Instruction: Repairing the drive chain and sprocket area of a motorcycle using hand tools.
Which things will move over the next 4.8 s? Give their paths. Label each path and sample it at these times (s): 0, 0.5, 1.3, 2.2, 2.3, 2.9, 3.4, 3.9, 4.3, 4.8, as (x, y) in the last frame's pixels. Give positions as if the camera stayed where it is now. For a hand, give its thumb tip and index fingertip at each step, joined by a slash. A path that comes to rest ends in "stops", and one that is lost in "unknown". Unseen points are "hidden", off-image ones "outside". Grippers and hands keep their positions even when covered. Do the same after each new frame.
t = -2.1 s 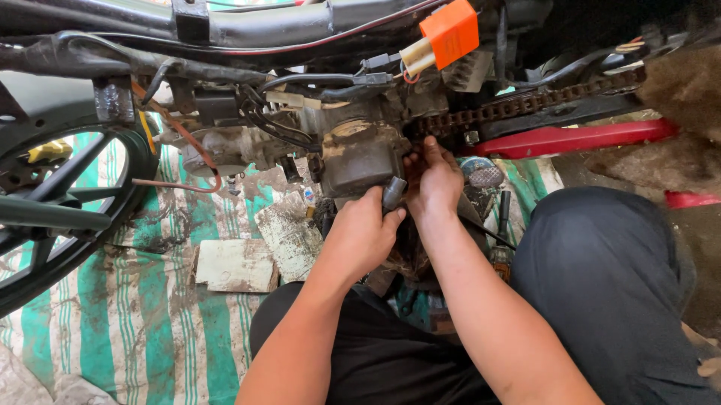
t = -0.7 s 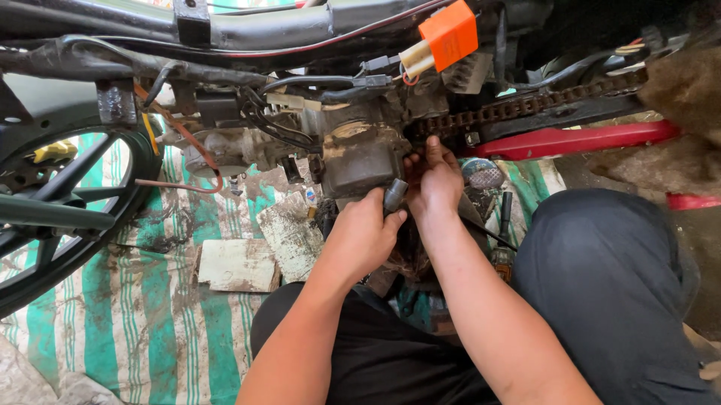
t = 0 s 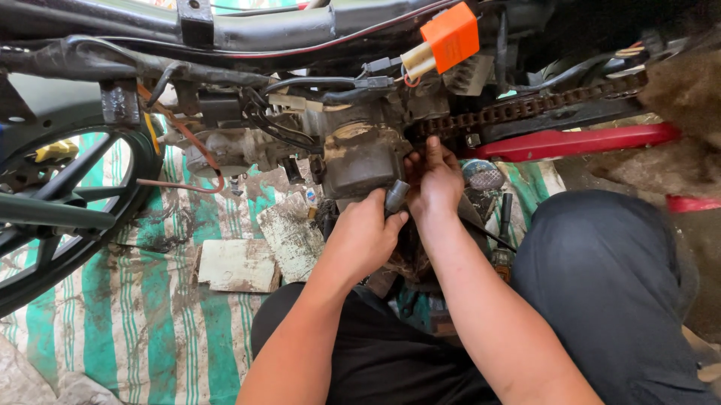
short steel socket wrench: (395, 197) (396, 198) (395, 198) (394, 198) (394, 198) (394, 198) (396, 199) (415, 217) (462, 255) (510, 280)
left hand: (397, 213)/(383, 196) (396, 213)/(383, 197) (397, 213)/(384, 198) (397, 213)/(382, 198) (397, 213)/(382, 196) (397, 214)/(382, 198) (394, 213)/(388, 199) (416, 237)/(408, 230) (477, 236)/(458, 236) (428, 153)/(434, 149)
right hand: (437, 137)/(432, 148) (440, 140)/(433, 149) (441, 137)/(429, 146) (430, 142)/(427, 147) (430, 142)/(428, 147) (432, 142)/(429, 147) (428, 156)/(430, 156) (473, 270)/(461, 272) (482, 257)/(472, 251) (531, 279)/(522, 277)

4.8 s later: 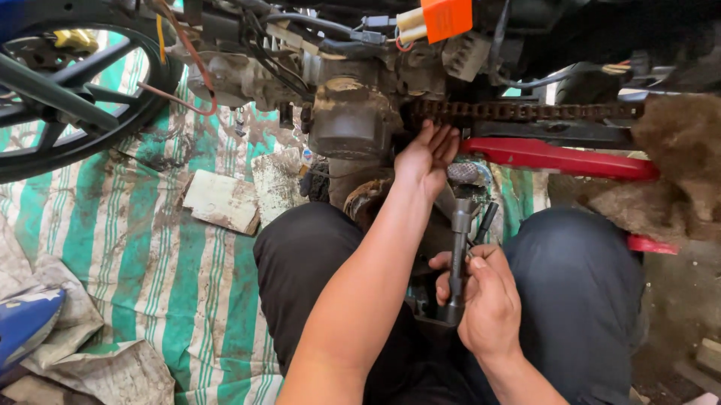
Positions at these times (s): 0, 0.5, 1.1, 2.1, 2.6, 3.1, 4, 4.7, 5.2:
short steel socket wrench: (457, 259) (453, 255) (457, 247) (456, 250) (456, 250) (472, 252) (335, 393) (346, 355) (346, 355)
left hand: (426, 125)/(434, 123) (422, 125)/(433, 128) (424, 124)/(433, 130) (419, 115)/(437, 127) (421, 118)/(437, 128) (417, 115)/(434, 123) (420, 109)/(447, 134) (430, 128)/(428, 107) (423, 125)/(428, 110)
right hand: (478, 262)/(470, 258) (474, 259)/(466, 256) (476, 255)/(471, 252) (473, 256)/(466, 254) (475, 261)/(470, 260) (490, 263)/(485, 261) (364, 400)/(373, 385) (361, 341)/(360, 327) (420, 193)/(418, 191)

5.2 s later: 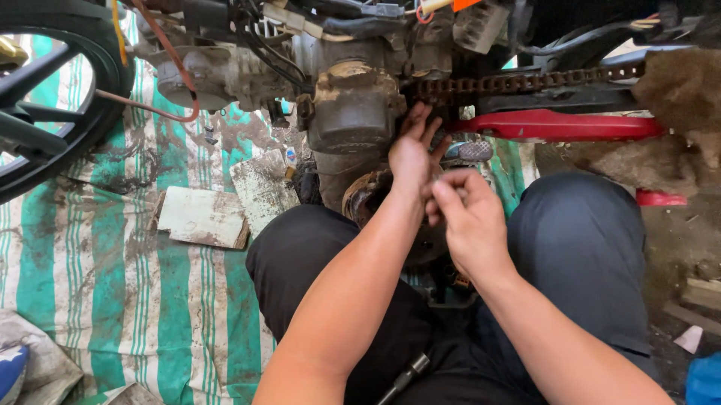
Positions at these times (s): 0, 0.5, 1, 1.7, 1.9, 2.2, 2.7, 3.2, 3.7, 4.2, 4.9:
left hand: (417, 118)/(419, 104) (411, 114)/(419, 111) (414, 98)/(425, 104) (409, 101)/(423, 130) (408, 125)/(394, 156) (391, 128)/(383, 152) (397, 127)/(385, 139) (401, 130)/(387, 141) (403, 130)/(386, 141) (401, 127)/(391, 138) (403, 127)/(391, 136)
right hand: (440, 183)/(436, 182) (427, 98)/(430, 104) (425, 95)/(431, 105) (426, 116)/(433, 123) (422, 133)/(424, 137) (427, 106)/(425, 110) (428, 98)/(424, 104) stops

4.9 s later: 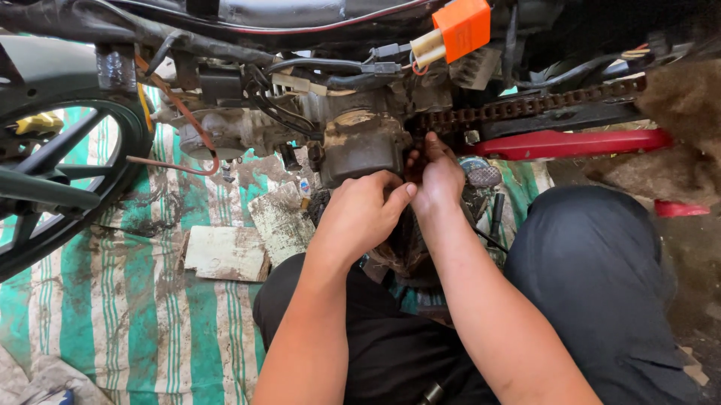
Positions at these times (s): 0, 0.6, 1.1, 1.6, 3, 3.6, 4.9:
left hand: (407, 180)/(397, 184) (405, 180)/(398, 184) (403, 180)/(399, 181) (403, 178)/(400, 179) (401, 181)/(400, 182) (401, 179)/(400, 180) (440, 187)/(445, 198)
right hand: (433, 133)/(428, 140) (439, 133)/(424, 140) (439, 132)/(424, 140) (431, 133)/(423, 139) (435, 134)/(423, 135) (437, 135)/(421, 134) (501, 400)/(483, 369)

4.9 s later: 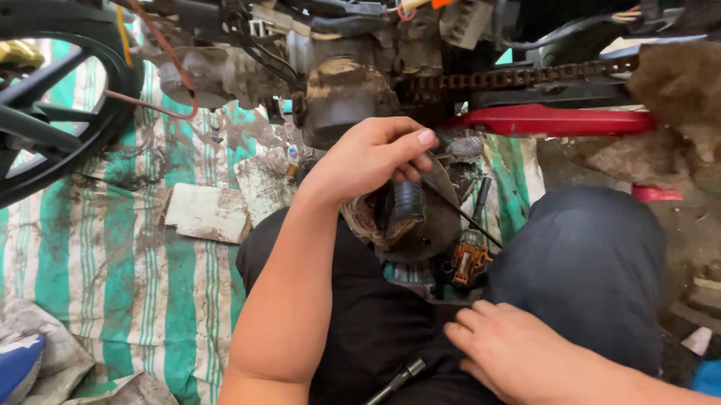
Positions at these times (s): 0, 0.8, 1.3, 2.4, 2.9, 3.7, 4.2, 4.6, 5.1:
short steel socket wrench: (397, 382) (427, 397) (495, 254) hidden hidden hidden hidden hidden hidden
long black T-handle wrench: (463, 214) (463, 214) (463, 214) (491, 210) (498, 263) (431, 242) (428, 244) (430, 239) (430, 235)
left hand: (425, 137)/(430, 153) (485, 158)/(497, 175) (421, 233)/(417, 225) (456, 230)/(433, 226) (436, 233)/(412, 235) (433, 177)/(428, 173) (428, 176)/(419, 166) (430, 180)/(429, 187) (428, 182)/(434, 201)
right hand: (468, 367)/(454, 336) (487, 393)/(486, 378) (528, 264)/(520, 263) (505, 227)/(509, 228) (485, 268)/(497, 271) (431, 309)/(427, 273) (428, 319)/(436, 273) (428, 304)/(418, 273) (445, 297)/(422, 282)

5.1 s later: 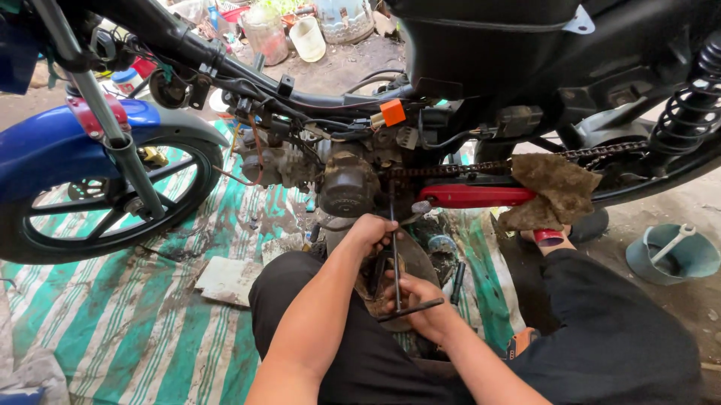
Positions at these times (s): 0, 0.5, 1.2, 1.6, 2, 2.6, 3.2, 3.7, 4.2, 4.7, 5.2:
left hand: (395, 222)/(399, 235) (393, 222)/(397, 226) (397, 225)/(398, 231) (398, 230)/(393, 232) (397, 233)/(390, 236) (394, 225)/(394, 231) (400, 229)/(392, 235) (391, 226)/(393, 235) (394, 232)/(399, 235) (394, 231)/(396, 237) (391, 237)/(397, 240)
right hand: (404, 281)/(389, 275) (394, 291)/(389, 277) (375, 272)/(383, 286) (399, 259)/(387, 273) (402, 302)/(399, 283) (385, 286)/(375, 279) (403, 312)/(406, 290) (369, 308)/(388, 285) (401, 286)/(363, 302) (383, 313)/(404, 306) (405, 302)/(384, 302)

